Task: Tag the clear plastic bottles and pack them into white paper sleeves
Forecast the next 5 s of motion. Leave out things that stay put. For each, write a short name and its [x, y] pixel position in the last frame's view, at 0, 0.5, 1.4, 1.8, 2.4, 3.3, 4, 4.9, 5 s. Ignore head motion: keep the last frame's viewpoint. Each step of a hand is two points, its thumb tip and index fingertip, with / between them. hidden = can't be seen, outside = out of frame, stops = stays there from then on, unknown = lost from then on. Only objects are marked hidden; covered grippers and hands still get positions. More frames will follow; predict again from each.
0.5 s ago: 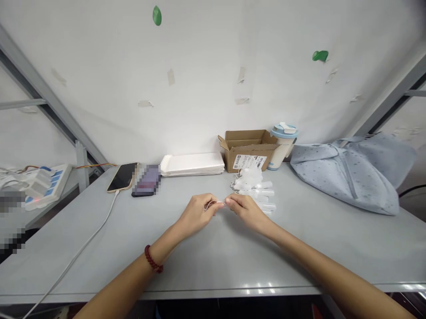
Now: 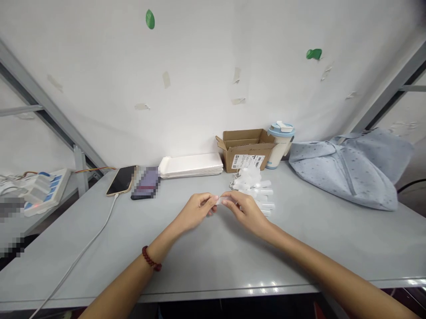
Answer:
small clear plastic bottle with white cap: [224, 200] [223, 202] [226, 190] [228, 187] [224, 192] [225, 193] [224, 197] stops
left hand: [219, 197]/[217, 210] [220, 199]/[215, 213] [210, 187]/[213, 199] [212, 191]/[214, 198] [210, 190]/[209, 201] [211, 190]/[211, 199] [213, 193]/[213, 202] stops
right hand: [223, 199]/[220, 202] [223, 199]/[222, 206] [228, 194]/[225, 188] [231, 191]/[227, 184] [228, 196]/[223, 190] [227, 196]/[222, 190] [226, 200]/[221, 195] stops

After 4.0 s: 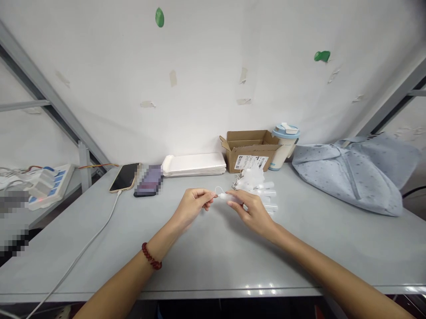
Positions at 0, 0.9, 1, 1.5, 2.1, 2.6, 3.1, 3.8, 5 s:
small clear plastic bottle with white cap: [228, 197] [226, 198] [226, 198] [205, 184] [189, 182] stops
small clear plastic bottle with white cap: hidden hidden hidden hidden [252, 172] [251, 173] [234, 181] [227, 189] [227, 195]
left hand: [217, 193]/[216, 202] [218, 195]/[218, 204] [218, 195]/[218, 203] [196, 181]/[195, 187] [178, 184]/[179, 189] [189, 183]/[190, 181] [212, 189]/[214, 191] [214, 191]/[213, 199] [217, 197]/[216, 203]
right hand: [229, 200]/[224, 195] [230, 202]/[224, 196] [229, 202]/[224, 196] [241, 186]/[237, 179] [256, 174]/[251, 168] [259, 174]/[252, 169] [244, 181]/[238, 177] [237, 189]/[231, 185] [235, 194]/[230, 192]

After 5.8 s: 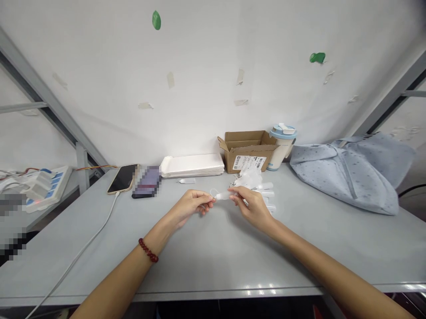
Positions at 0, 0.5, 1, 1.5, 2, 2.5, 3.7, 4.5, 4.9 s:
small clear plastic bottle with white cap: [224, 196] [221, 196] [188, 185] [186, 189] [188, 187] hidden [185, 187] stops
small clear plastic bottle with white cap: hidden hidden hidden hidden [244, 181] [239, 183] [229, 195] [228, 197] [225, 201]
left hand: [215, 197]/[216, 204] [213, 195]/[212, 201] [183, 181]/[180, 187] [176, 188]/[173, 194] [183, 183]/[181, 188] [201, 189]/[198, 195] [217, 197]/[215, 205] stops
right hand: [233, 195]/[227, 193] [232, 197]/[226, 193] [244, 185]/[239, 180] [243, 190]/[239, 183] [241, 190]/[243, 188] [241, 183]/[241, 182] [232, 188]/[240, 201] [231, 190]/[239, 203] [228, 195]/[237, 208]

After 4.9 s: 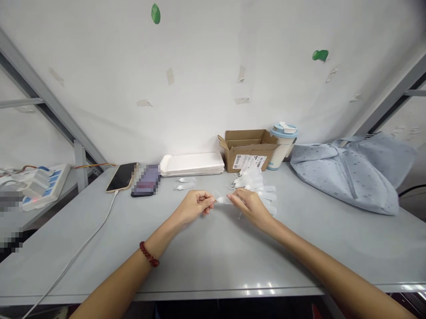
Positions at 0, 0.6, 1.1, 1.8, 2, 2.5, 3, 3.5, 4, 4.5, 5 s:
small clear plastic bottle with white cap: [226, 200] [223, 203] [226, 203] [228, 204] [228, 203] [228, 205] [225, 204] [189, 196] [186, 188] stops
small clear plastic bottle with white cap: hidden hidden hidden hidden hidden hidden hidden hidden [245, 203] [233, 191] [227, 192]
left hand: [219, 198]/[214, 206] [219, 201]/[215, 208] [219, 201]/[216, 209] [220, 205]/[216, 212] [220, 204]/[216, 212] [219, 204]/[215, 213] [214, 205]/[208, 212] [180, 199]/[173, 206] [176, 191]/[173, 197] [181, 184]/[178, 188] [211, 192]/[213, 191]
right hand: [228, 194]/[237, 207] [227, 199]/[241, 211] [229, 196]/[244, 210] [231, 192]/[244, 208] [231, 191]/[244, 206] [232, 192]/[245, 207] [231, 192]/[245, 204] [245, 208]/[254, 209] [249, 207]/[246, 203] [238, 192]/[235, 190] [233, 191]/[231, 193]

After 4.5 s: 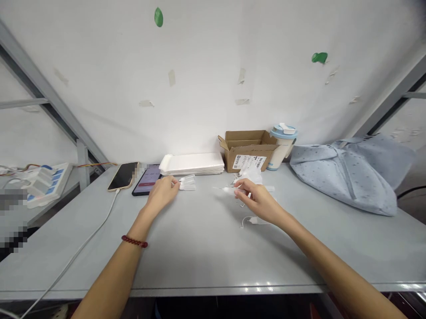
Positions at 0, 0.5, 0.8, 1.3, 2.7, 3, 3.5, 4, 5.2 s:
small clear plastic bottle with white cap: [232, 191] [227, 191] [227, 192] [227, 194] [226, 201] [226, 202] [226, 201] [221, 200] [181, 190]
small clear plastic bottle with white cap: [260, 221] [260, 221] [260, 221] [260, 221] hidden hidden hidden hidden [250, 210]
left hand: [181, 183]/[178, 187] [210, 192]/[212, 191] [210, 190]/[210, 190] [213, 194]/[213, 200] [216, 202]/[217, 207] [216, 204]/[218, 209] [215, 207]/[218, 207] [211, 200]/[211, 204] [172, 189]/[168, 183]
right hand: [237, 192]/[234, 189] [232, 191]/[230, 193] [234, 188]/[230, 193] [233, 188]/[230, 195] [229, 196]/[230, 206] [228, 197]/[231, 207] [228, 195]/[231, 207] [228, 197]/[228, 203] [252, 212]/[251, 212]

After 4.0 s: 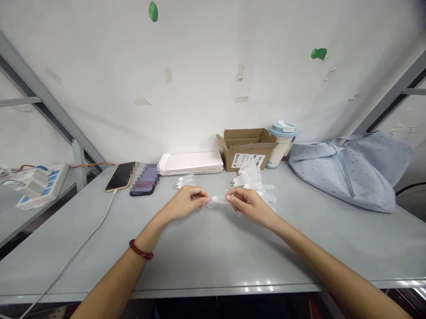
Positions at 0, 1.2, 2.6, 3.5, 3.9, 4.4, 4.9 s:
small clear plastic bottle with white cap: [220, 199] [180, 190] stops
small clear plastic bottle with white cap: hidden [249, 209] [227, 207] [227, 200] [226, 202] [225, 204] [223, 209]
left hand: [210, 200]/[210, 204] [170, 189]/[167, 183] [215, 214]/[214, 213] [217, 208]/[214, 214] [218, 205]/[215, 211] [218, 206]/[215, 213] [219, 212]/[215, 219]
right hand: [227, 196]/[227, 203] [251, 212]/[250, 211] [230, 211]/[226, 206] [233, 202]/[223, 199] [232, 204]/[222, 201] [232, 205]/[222, 203] [229, 211]/[221, 210]

